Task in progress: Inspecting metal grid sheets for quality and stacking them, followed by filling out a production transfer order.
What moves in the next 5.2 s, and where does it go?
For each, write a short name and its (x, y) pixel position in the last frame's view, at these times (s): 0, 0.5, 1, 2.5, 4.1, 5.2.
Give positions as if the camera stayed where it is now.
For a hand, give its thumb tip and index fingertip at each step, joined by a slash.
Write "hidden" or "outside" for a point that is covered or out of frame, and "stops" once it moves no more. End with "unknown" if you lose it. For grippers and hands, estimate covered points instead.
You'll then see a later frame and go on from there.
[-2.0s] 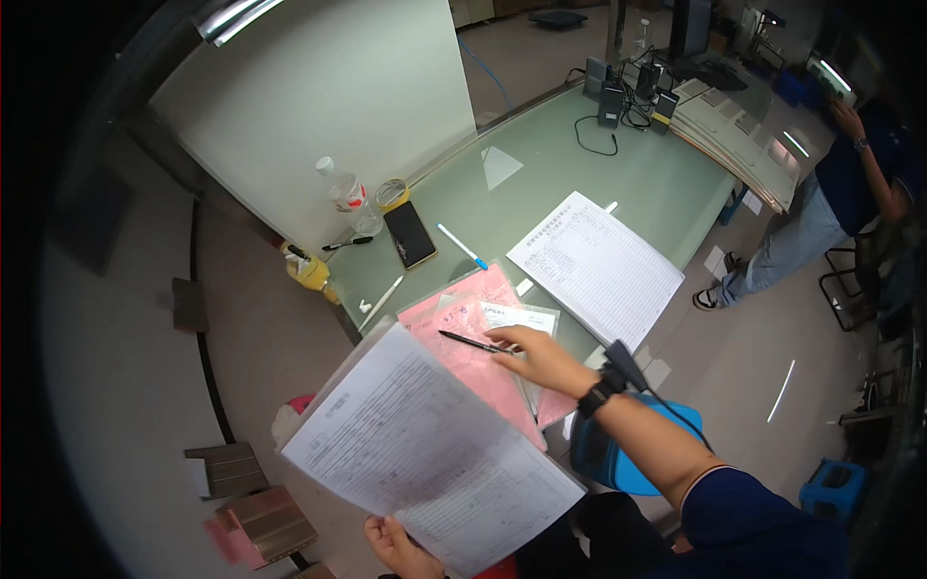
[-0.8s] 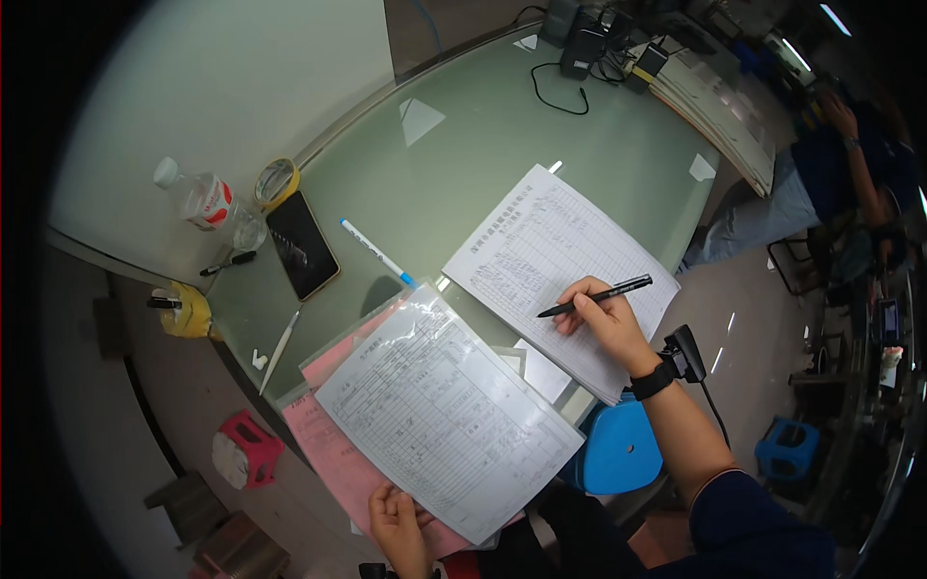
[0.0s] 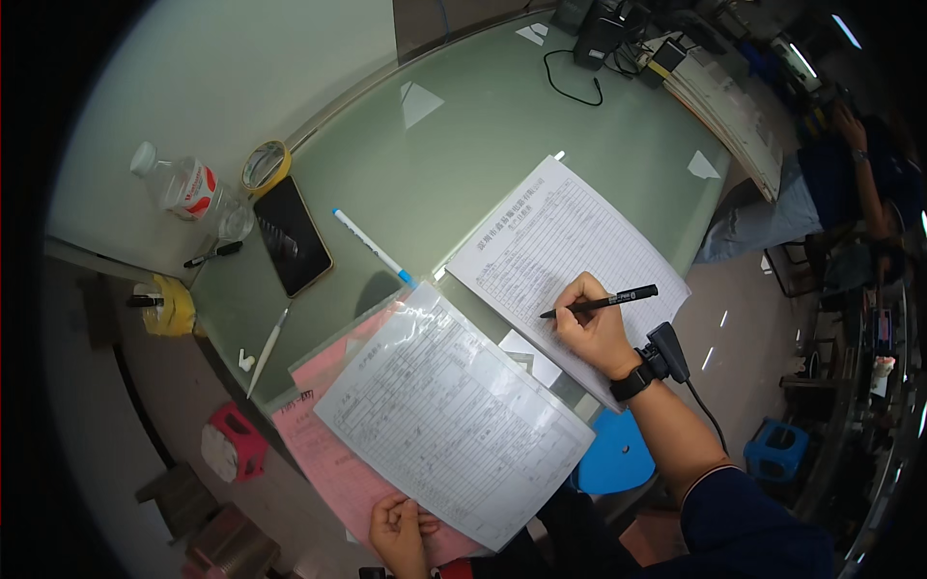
black pen: (600, 303) (598, 300) (603, 292) (601, 287) (612, 274) (613, 272)
right hand: (557, 315)/(567, 311) (555, 312)/(565, 310) (561, 305)/(570, 301) (559, 302)/(570, 300) (572, 290)/(582, 287) (572, 285)/(582, 285)

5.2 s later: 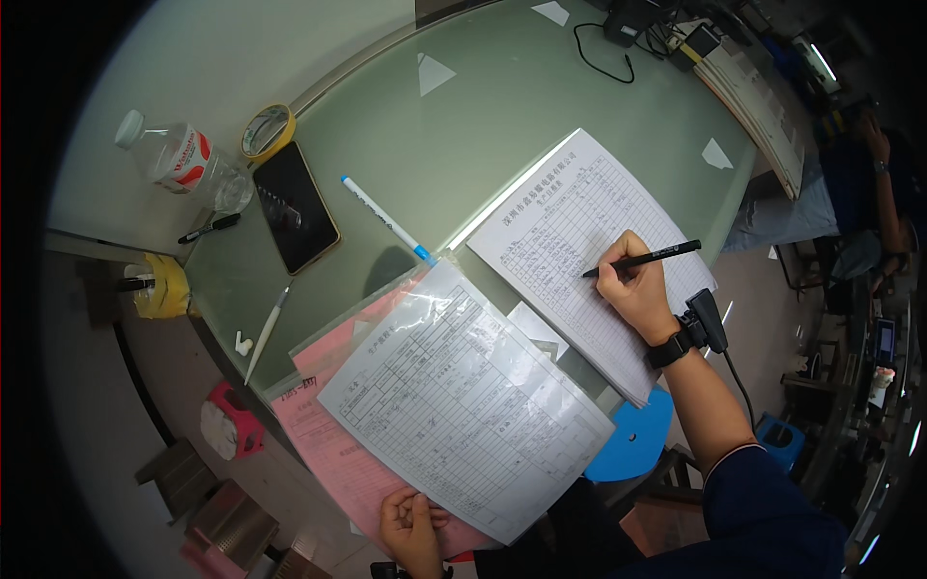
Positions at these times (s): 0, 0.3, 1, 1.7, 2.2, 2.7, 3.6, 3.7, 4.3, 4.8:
black pen: (643, 259) (649, 259) (651, 256) (648, 253) (648, 253) (683, 221) (672, 214) (677, 212) (678, 203) (684, 203)
right hand: (599, 269)/(610, 270) (603, 266)/(614, 267) (608, 263)/(617, 263) (605, 265)/(616, 265) (604, 262)/(614, 263) (646, 222)/(651, 226) (637, 220)/(644, 224) (642, 217)/(648, 221) (643, 204)/(650, 208) (649, 204)/(655, 208)

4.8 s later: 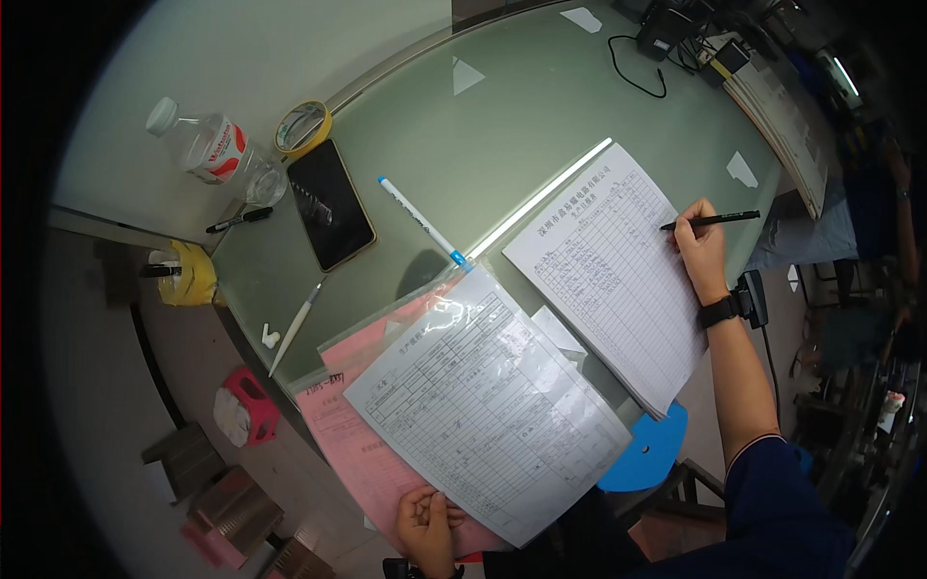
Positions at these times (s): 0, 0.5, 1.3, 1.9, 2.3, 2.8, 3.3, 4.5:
black pen: (711, 220) (712, 220) (714, 221) (720, 250) (670, 430) (687, 365) (686, 371) (687, 373)
white form in clear plastic sleeve: (485, 405) (486, 403) (486, 405) (447, 415) (503, 386) (613, 304) (596, 297) (631, 256)
left hand: (435, 493)/(432, 490) (433, 493)/(429, 491) (433, 496)/(427, 492) (418, 515)/(406, 511) (410, 490)/(399, 482) (568, 419)/(555, 377) (594, 433)/(592, 388) (604, 411)/(625, 363)
right hand: (678, 219)/(683, 224) (678, 221)/(684, 226) (679, 220)/(685, 224) (694, 233)/(685, 223) (643, 424)/(641, 385) (681, 346)/(690, 324) (678, 357)/(688, 347) (667, 320)/(649, 297)

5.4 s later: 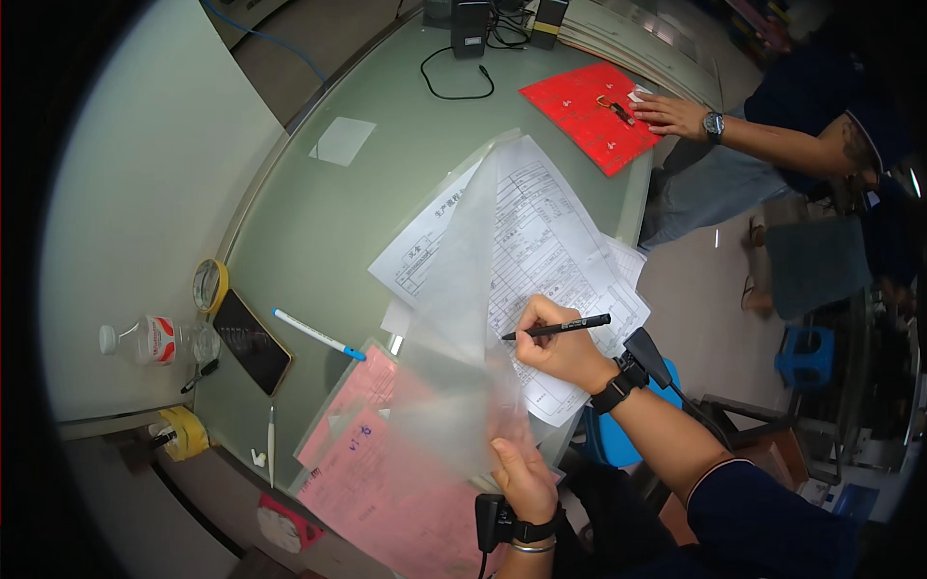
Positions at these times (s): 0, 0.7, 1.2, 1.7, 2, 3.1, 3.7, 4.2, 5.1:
black pen: (556, 327) (562, 325) (568, 321) (570, 313) (570, 316) (525, 244) hidden hidden hidden
white form in clear plastic sleeve: (507, 272) (507, 273) (508, 272) (510, 271) (494, 292) (403, 411) (784, 403) (780, 417) (783, 459)
right hand: (518, 339)/(528, 334) (522, 332)/(533, 327) (525, 330)/(538, 324) (530, 323)/(541, 320) (530, 323)/(543, 318) (577, 375)/(569, 307) (770, 454)/(756, 440) (772, 474)/(773, 467) (756, 491)/(761, 485)

